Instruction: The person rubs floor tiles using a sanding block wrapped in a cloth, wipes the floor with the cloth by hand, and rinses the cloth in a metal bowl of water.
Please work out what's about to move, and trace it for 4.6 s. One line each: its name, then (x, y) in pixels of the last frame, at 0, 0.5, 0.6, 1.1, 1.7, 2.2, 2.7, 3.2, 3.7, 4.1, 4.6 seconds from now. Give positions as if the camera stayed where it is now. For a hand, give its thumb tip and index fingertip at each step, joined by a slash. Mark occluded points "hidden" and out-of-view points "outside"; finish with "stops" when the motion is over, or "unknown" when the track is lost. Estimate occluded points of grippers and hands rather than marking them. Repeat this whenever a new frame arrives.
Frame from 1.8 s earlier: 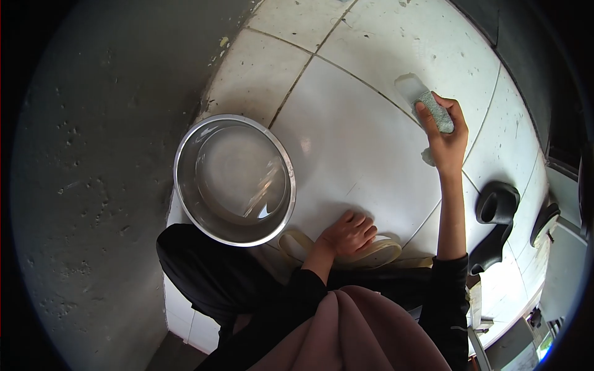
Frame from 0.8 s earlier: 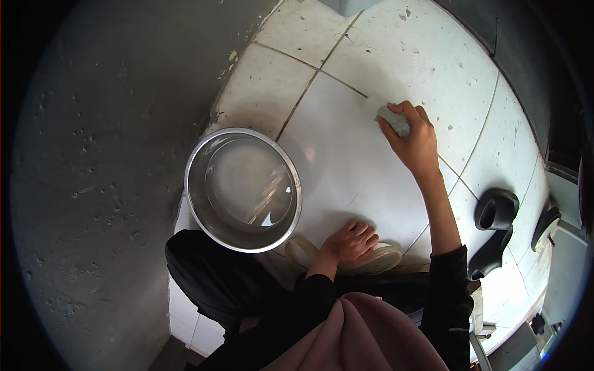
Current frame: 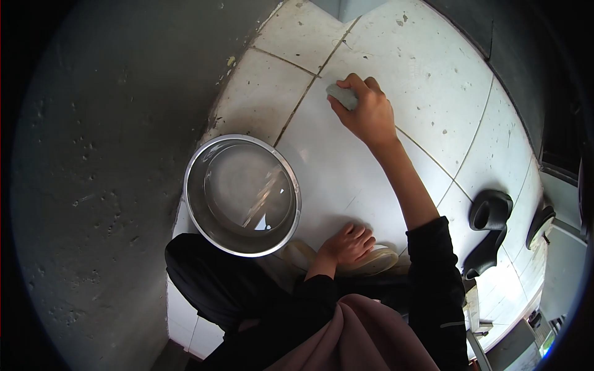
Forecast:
white sanding block wrapped in cloth: (342, 94) (353, 105) (330, 94) (444, 182) (359, 118) (447, 222) (457, 204) (451, 188) (445, 206) (453, 204) (448, 201)
right hand: (336, 98)/(344, 84) (345, 108)/(355, 95) (326, 97)/(336, 82) (439, 184)/(450, 176) (359, 125)/(369, 110) (439, 222)/(451, 216) (453, 201)/(464, 201) (446, 185)/(459, 186) (440, 203)/(450, 206) (450, 202)/(460, 205) (446, 197)/(457, 199)

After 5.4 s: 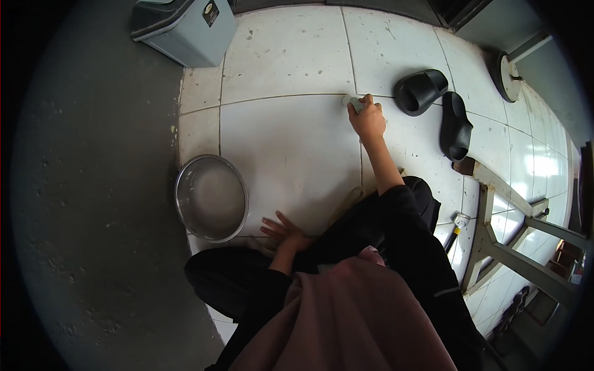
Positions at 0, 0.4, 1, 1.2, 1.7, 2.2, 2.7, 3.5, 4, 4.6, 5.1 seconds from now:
white sanding block wrapped in cloth: (355, 104) (359, 112) (356, 99) (353, 110) (282, 106) (344, 116) (310, 109) (267, 105) (228, 156) (207, 184) (248, 127)
left hand: (320, 232)/(273, 212) (318, 235)/(273, 212) (308, 236)/(273, 213) (309, 236)/(273, 213) (312, 237)/(274, 213) (309, 236)/(274, 214) (312, 237)/(277, 213) (307, 238)/(279, 211) (305, 233)/(283, 210) (307, 232)/(284, 210) unknown
right hand: (350, 104)/(363, 99) (353, 111)/(367, 107) (348, 99)/(362, 95) (344, 109)/(358, 104) (277, 109)/(288, 99) (337, 115)/(350, 110) (303, 110)/(315, 102) (261, 108)/(270, 97) (228, 133)/(223, 149) (203, 181)/(206, 172) (245, 133)/(247, 120)

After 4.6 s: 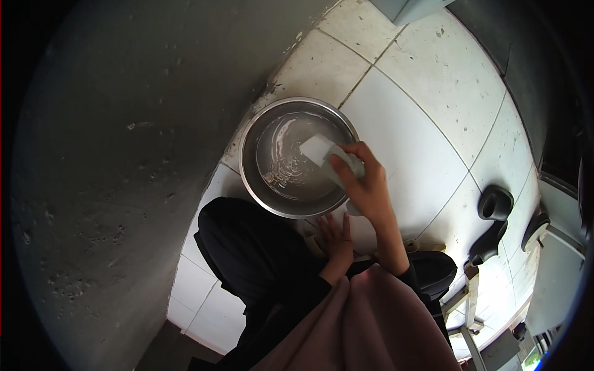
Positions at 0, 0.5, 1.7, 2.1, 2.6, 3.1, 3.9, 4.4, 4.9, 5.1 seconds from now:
white sanding block wrapped in cloth: (338, 162) (400, 128) (397, 99) (394, 97) (394, 122) (384, 133) (387, 134) (388, 110) (401, 97) (395, 139)
right hand: (337, 157)/(343, 145) (392, 129)/(405, 119) (387, 99)/(400, 96) (384, 99)/(398, 92) (383, 119)/(399, 113) (374, 134)/(392, 128) (379, 135)/(393, 128) (382, 106)/(397, 102) (392, 92)/(405, 91) (385, 139)/(400, 133)

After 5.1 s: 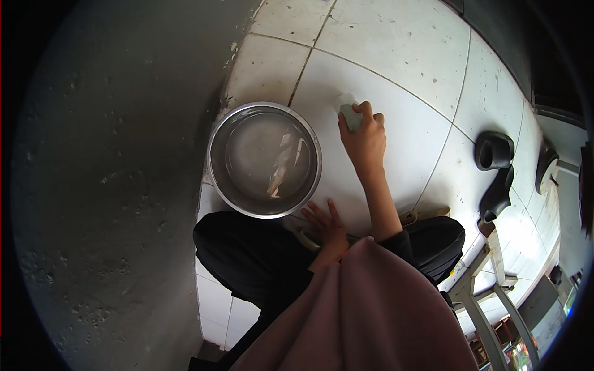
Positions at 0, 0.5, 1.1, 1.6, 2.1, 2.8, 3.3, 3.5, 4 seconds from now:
white sanding block wrapped in cloth: (351, 113) (332, 87) (342, 65) (401, 101) (360, 75) (376, 85) (381, 91) (430, 119) (442, 135)
right hand: (341, 116)/(355, 105) (324, 87)/(340, 78) (331, 67)/(346, 57) (393, 99)/(407, 98) (352, 77)/(369, 69) (369, 88)/(386, 80) (374, 97)/(390, 91) (424, 117)/(438, 117) (437, 132)/(449, 131)

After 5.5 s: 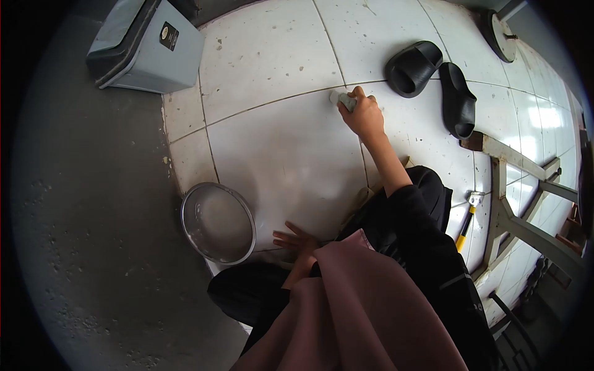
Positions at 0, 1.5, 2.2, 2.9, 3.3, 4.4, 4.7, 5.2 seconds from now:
white sanding block wrapped in cloth: (345, 101) (291, 119) (274, 181) (499, 267) (493, 288) (491, 260) stops
right hand: (342, 105)/(353, 96) (286, 118)/(301, 107) (276, 158)/(265, 169) (511, 265)/(502, 257) (494, 284)/(497, 291) unknown

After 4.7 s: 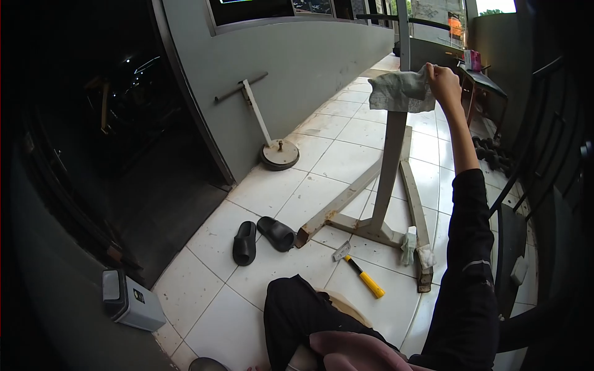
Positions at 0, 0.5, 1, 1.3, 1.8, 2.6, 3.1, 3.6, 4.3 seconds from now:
grey wiping cloth: (401, 91) (203, 194) (188, 362) (185, 365) (171, 352) (197, 349) (239, 320) (243, 305) (228, 290)
left hand: (257, 365)/(250, 367) (259, 360)/(249, 357) outside outside outside (193, 358)/(181, 359) (226, 350)/(218, 345) (251, 353)/(248, 355) (256, 354)/(252, 356)
right hand: (425, 60)/(430, 70) (190, 120)/(205, 133) (158, 344)/(167, 354) (179, 352)/(176, 348) (161, 331)/(175, 329) (191, 342)/(194, 341) (235, 319)/(240, 312) (243, 307)/(243, 297) (230, 294)/(227, 282)

